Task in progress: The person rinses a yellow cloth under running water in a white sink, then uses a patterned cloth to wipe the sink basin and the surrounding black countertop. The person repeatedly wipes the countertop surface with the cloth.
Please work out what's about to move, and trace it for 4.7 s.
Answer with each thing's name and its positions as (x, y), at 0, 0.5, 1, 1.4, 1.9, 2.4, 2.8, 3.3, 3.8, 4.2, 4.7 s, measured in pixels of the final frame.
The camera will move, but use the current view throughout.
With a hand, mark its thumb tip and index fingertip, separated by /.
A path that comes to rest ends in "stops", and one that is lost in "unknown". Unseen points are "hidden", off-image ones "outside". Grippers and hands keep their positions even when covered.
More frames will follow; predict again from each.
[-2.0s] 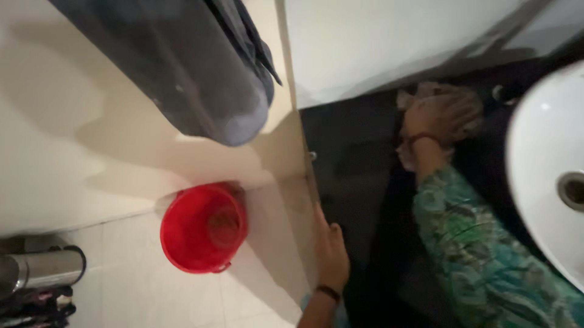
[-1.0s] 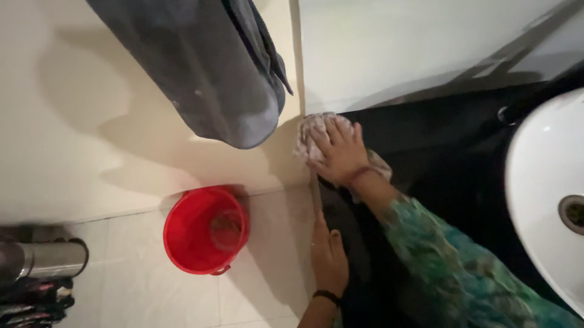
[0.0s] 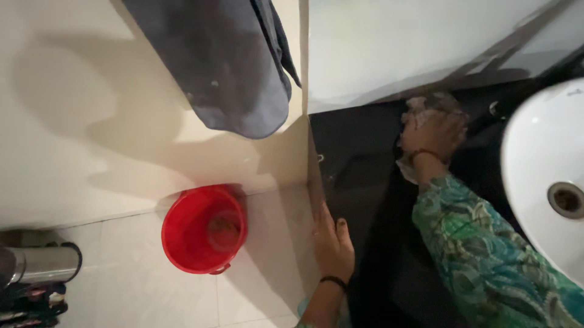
patterned beige cloth: (432, 128) (433, 234) (356, 161) outside outside (431, 310) outside (517, 322) (502, 322) (446, 299) (404, 165)
left hand: (340, 220)/(321, 201) (334, 232)/(319, 213) (340, 256)/(331, 238) (296, 285)/(290, 266) outside/(392, 314) outside outside outside outside (362, 325)/(337, 299) (350, 276)/(331, 254)
right hand: (409, 115)/(444, 108) (412, 241)/(427, 212) (341, 164)/(337, 140) outside outside/(487, 322) (443, 319)/(440, 271) outside outside/(558, 291) outside outside/(430, 285) (372, 175)/(403, 150)

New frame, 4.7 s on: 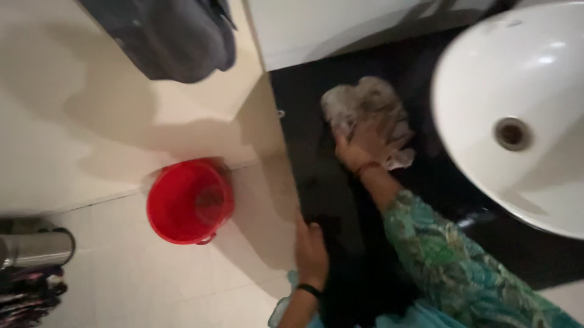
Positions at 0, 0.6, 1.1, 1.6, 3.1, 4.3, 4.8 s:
patterned beige cloth: (368, 118) (311, 135) (345, 224) (313, 116) (543, 234) (387, 225) (364, 207)
left hand: (314, 223)/(300, 207) (300, 222)/(294, 206) (286, 233)/(298, 216) (302, 233)/(296, 216) (308, 237)/(284, 220) (381, 273)/(373, 259) (321, 233)/(297, 214)
right hand: (337, 131)/(367, 105) (303, 167)/(295, 140) (317, 262)/(339, 206) (290, 146)/(298, 110) (499, 233)/(536, 209) (454, 297)/(435, 258) (341, 223)/(356, 182)

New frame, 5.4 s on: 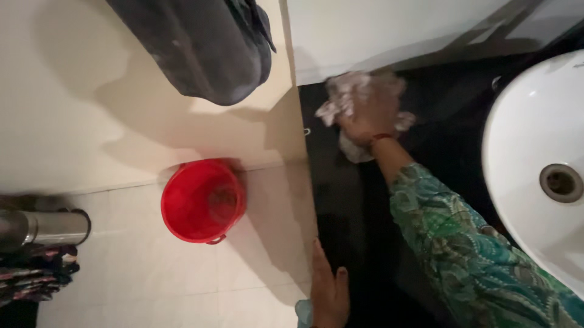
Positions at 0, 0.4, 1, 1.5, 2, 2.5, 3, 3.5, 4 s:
patterned beige cloth: (362, 111) (355, 270) (371, 273) (349, 208) (380, 111) (380, 271) (373, 107) (357, 306) (339, 154)
left hand: (340, 263)/(315, 241) (314, 271)/(290, 247) (320, 272)/(309, 247) (323, 252)/(318, 234) (327, 250)/(317, 233) (330, 253)/(312, 231) (336, 250)/(317, 228) (270, 261)/(267, 244) (310, 251)/(311, 230)
right hand: (337, 118)/(353, 85) (355, 304)/(331, 270) (361, 304)/(352, 264) (330, 234)/(334, 193) (349, 113)/(366, 88) (354, 281)/(343, 234) (336, 103)/(362, 77) (341, 327)/(322, 298) (316, 173)/(318, 135)

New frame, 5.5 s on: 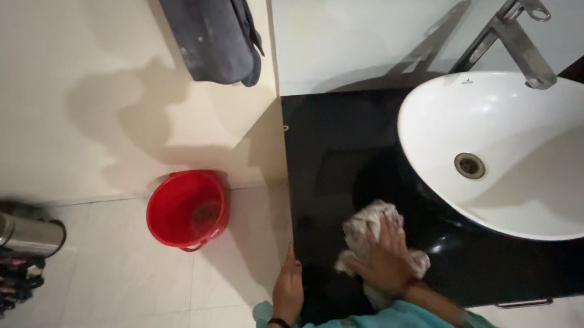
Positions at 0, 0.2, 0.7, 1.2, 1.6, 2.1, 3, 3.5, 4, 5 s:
patterned beige cloth: (379, 246) (337, 243) (372, 302) (400, 265) (381, 276) (359, 236) (333, 156) (317, 233) (328, 134) (325, 278)
left hand: (296, 260)/(289, 241) (288, 262)/(286, 247) (331, 293)/(332, 286) (338, 258)/(335, 249) (314, 277)/(320, 257) (335, 293)/(336, 280) (296, 236)/(285, 225) (290, 242)/(284, 230) (301, 248)/(289, 231) (269, 253)/(288, 242)
right hand: (348, 261)/(365, 226) (315, 269)/(314, 232) (390, 285)/(373, 285) (450, 234)/(429, 214) (452, 226)/(432, 219) (399, 268)/(391, 244) (307, 151)/(341, 132) (303, 225)/(300, 186) (298, 138)/(317, 114) (310, 248)/(305, 210)

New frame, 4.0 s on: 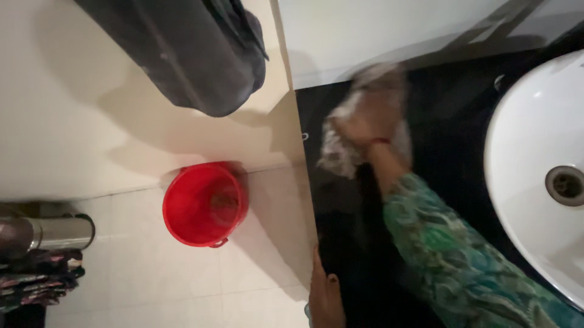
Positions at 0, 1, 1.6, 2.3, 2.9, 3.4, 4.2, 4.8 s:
patterned beige cloth: (367, 123) (358, 314) (361, 313) outside (339, 293) outside (394, 305) (366, 226)
left hand: (328, 271)/(314, 245) (290, 273)/(313, 255) (280, 270)/(302, 249) (283, 272)/(304, 249) (264, 274)/(282, 250) (367, 327)/(369, 310) outside (320, 292)/(301, 268)
right hand: (327, 129)/(352, 95) (340, 274)/(334, 226) (348, 309)/(335, 257) outside/(342, 281) (338, 321)/(322, 282) outside/(395, 301) outside/(464, 326) (341, 260)/(349, 219)

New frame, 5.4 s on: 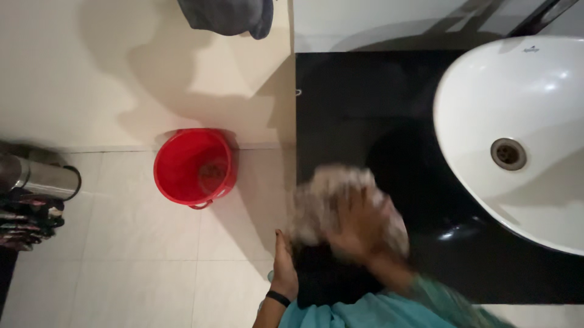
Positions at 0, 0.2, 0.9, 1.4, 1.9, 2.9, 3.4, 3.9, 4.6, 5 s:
patterned beige cloth: (345, 213) (335, 137) (330, 132) (353, 242) (331, 198) (356, 237) (334, 242) (361, 194) (393, 205) (359, 152)
left hand: (276, 228)/(297, 216) (278, 225)/(299, 214) (281, 217)/(295, 204) (280, 231)/(298, 227) (283, 228)/(285, 222) (280, 233)/(290, 220) (266, 233)/(280, 222) (270, 228)/(289, 213) (313, 220)/(294, 206) (310, 218)/(294, 205)
right hand: (319, 228)/(339, 193) (309, 154)/(328, 126) (293, 151)/(322, 119) (351, 264)/(343, 231) (321, 218)/(318, 194) (330, 234)/(335, 198) (317, 253)/(309, 212) (327, 223)/(332, 184) (353, 215)/(365, 181) (333, 175)/(341, 152)

